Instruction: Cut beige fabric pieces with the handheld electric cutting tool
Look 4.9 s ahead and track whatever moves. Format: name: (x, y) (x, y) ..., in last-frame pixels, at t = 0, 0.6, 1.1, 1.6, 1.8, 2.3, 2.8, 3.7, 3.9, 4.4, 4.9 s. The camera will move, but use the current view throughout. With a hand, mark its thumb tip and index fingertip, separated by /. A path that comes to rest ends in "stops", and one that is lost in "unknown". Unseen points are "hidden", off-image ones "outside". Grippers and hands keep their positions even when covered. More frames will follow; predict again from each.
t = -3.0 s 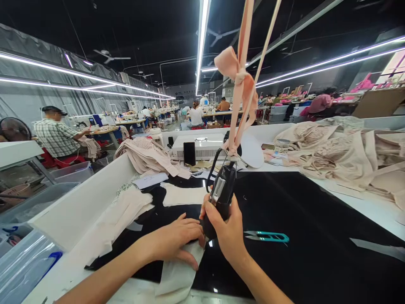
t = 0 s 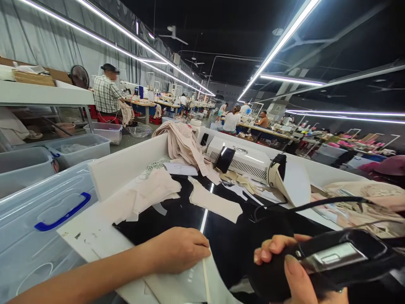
black handheld electric cutter: (323, 266) (269, 218) (276, 227) (274, 227) (286, 234) (281, 235) (274, 234) (331, 290) (330, 289) (299, 263) (288, 252)
beige fabric piece: (196, 283) (197, 283) (197, 284) (199, 282) (200, 283) (201, 288) (200, 288) (196, 251) (195, 250) stops
left hand: (204, 256)/(210, 261) (203, 258)/(211, 261) (202, 258)/(211, 261) (200, 257)/(209, 261) (207, 257)/(209, 259) (207, 275)/(211, 277) (207, 276)/(210, 280) (213, 293)/(219, 299) (211, 293)/(219, 300) (204, 288)/(216, 298) (205, 288)/(218, 296)
right hand: (281, 244)/(296, 238) (246, 211)/(258, 209) (252, 216)/(265, 213) (253, 217)/(264, 218) (263, 224)/(275, 222) (260, 228)/(273, 225) (253, 226)/(266, 223) (293, 276)/(314, 271) (294, 275)/(314, 270) (271, 252)/(289, 248) (263, 243)/(278, 242)

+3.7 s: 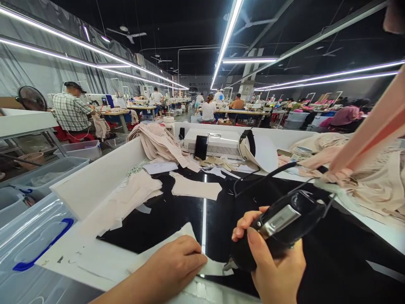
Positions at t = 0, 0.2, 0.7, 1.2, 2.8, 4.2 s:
black handheld electric cutter: (282, 226) (281, 226) (255, 215) (245, 209) (297, 186) (297, 186)
beige fabric piece: (185, 236) (183, 235) (183, 234) (183, 234) (192, 205) (195, 189)
left hand: (201, 264)/(208, 268) (199, 265)/(208, 268) (195, 264)/(206, 267) (195, 264)/(207, 266) (191, 180)/(196, 176) (129, 190)/(131, 191)
right hand: (246, 225)/(260, 215) (247, 223)/(260, 215) (229, 213)/(242, 205) (223, 208)/(235, 203) unknown

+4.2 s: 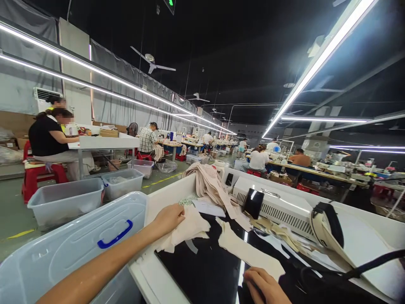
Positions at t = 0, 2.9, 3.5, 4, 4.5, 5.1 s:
beige fabric piece: (187, 225) (225, 297) outside outside outside outside
left hand: (183, 216)/(183, 218) (240, 268)/(238, 278) outside outside outside outside

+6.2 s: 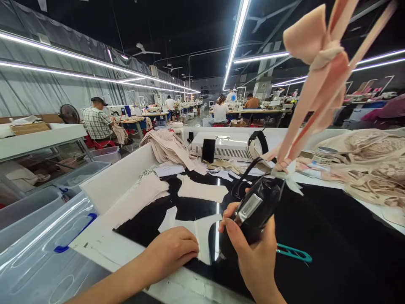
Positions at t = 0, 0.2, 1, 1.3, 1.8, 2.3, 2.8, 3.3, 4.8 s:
black handheld electric cutter: (253, 213) (253, 214) (252, 213) (253, 214) (251, 216) (239, 217) (234, 217) (225, 216) (210, 214)
left hand: (199, 252)/(200, 257) (199, 253)/(201, 258) (199, 256)/(201, 261) (206, 266)/(204, 267) (204, 258)/(204, 266) (205, 260)/(208, 266) (207, 259)/(210, 264) (212, 277)/(211, 259) (212, 273)/(210, 258)
right hand: (226, 215)/(237, 212) (226, 216)/(236, 210) (225, 214)/(236, 208) (225, 215)/(238, 207) (225, 219)/(235, 214) (225, 216)/(243, 197) (225, 216)/(246, 195) (224, 215)/(246, 195) (222, 211)/(247, 191)

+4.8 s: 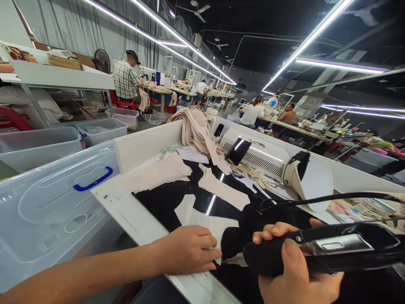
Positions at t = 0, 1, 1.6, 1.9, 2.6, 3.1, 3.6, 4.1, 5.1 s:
black handheld electric cutter: (323, 251) (322, 250) (321, 251) (322, 252) (354, 247) (346, 245) (342, 245) (342, 243) (347, 246)
beige fabric piece: (208, 224) (209, 225) (210, 225) (210, 225) (200, 228) (187, 220) stops
left hand: (218, 271)/(218, 255) (221, 268)/(218, 258) (221, 271)/(219, 258) (221, 270)/(219, 258) (212, 270)/(218, 267) (236, 263)/(242, 263) (235, 261)/(241, 263) (235, 262)/(240, 262) (232, 261)/(237, 262)
right hand: (276, 230)/(315, 221) (274, 231)/(311, 221) (272, 230)/(308, 221) (271, 229)/(306, 221) (312, 226)/(345, 220) (304, 227)/(319, 233) (300, 228)/(315, 235) (300, 227)/(318, 233) (304, 229)/(320, 235)

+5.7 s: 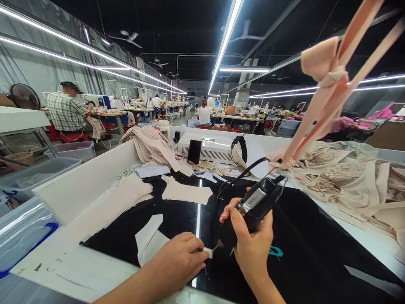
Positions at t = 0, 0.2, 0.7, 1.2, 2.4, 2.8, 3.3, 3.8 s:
black handheld electric cutter: (254, 205) (255, 211) (258, 215) (259, 215) stops
left hand: (205, 261)/(209, 260) (205, 262)/(210, 259) (190, 254)/(199, 253) (194, 256)/(196, 263) (192, 258)/(200, 267) (193, 265)/(202, 272) (191, 262)/(203, 269) (192, 262)/(203, 268)
right hand: (231, 206)/(241, 205) (230, 210)/(241, 207) (231, 213)/(245, 205) (233, 213)/(253, 195) (232, 211)/(253, 200) stops

